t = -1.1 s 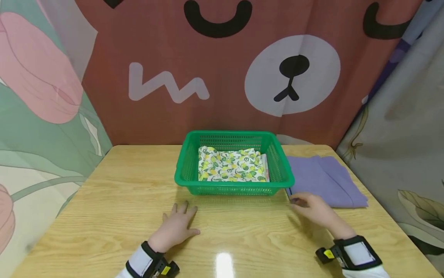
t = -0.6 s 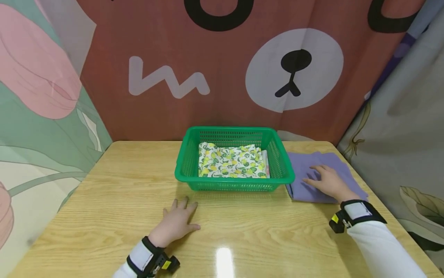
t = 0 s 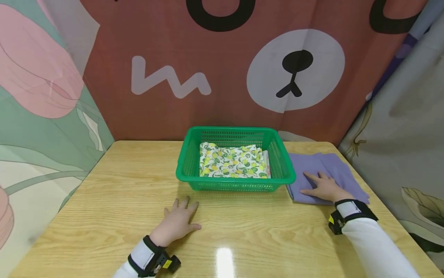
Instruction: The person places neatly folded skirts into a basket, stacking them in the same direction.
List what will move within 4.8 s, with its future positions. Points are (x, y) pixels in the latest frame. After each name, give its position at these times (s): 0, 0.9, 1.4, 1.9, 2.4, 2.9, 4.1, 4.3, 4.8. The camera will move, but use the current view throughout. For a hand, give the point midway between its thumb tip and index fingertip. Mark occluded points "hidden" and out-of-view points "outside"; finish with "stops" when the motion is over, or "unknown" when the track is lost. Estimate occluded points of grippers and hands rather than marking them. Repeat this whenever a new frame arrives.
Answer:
folded purple skirt: (326, 178) (327, 188) (324, 199) (325, 212) (317, 226) (302, 232) (269, 231) (261, 231) (248, 233)
right hand: (305, 183) (307, 195) (302, 206) (303, 222) (286, 230) (268, 237) (234, 239) (226, 241) (211, 240)

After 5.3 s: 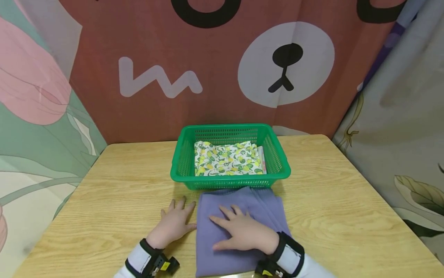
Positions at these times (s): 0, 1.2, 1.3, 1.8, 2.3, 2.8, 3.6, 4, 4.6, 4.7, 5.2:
folded purple skirt: (242, 229) (243, 230) (243, 230) (243, 230) (243, 230) (243, 229) (243, 227) (243, 224) (242, 222) (242, 212) (235, 149)
left hand: (198, 215) (199, 217) (200, 218) (208, 214) (218, 215) (215, 211) (211, 204) (211, 200) (208, 194) (205, 190) (194, 147)
right hand: (214, 231) (285, 202) (284, 204) (277, 210) (267, 213) (266, 211) (269, 209) (271, 207) (274, 205) (275, 201) (270, 144)

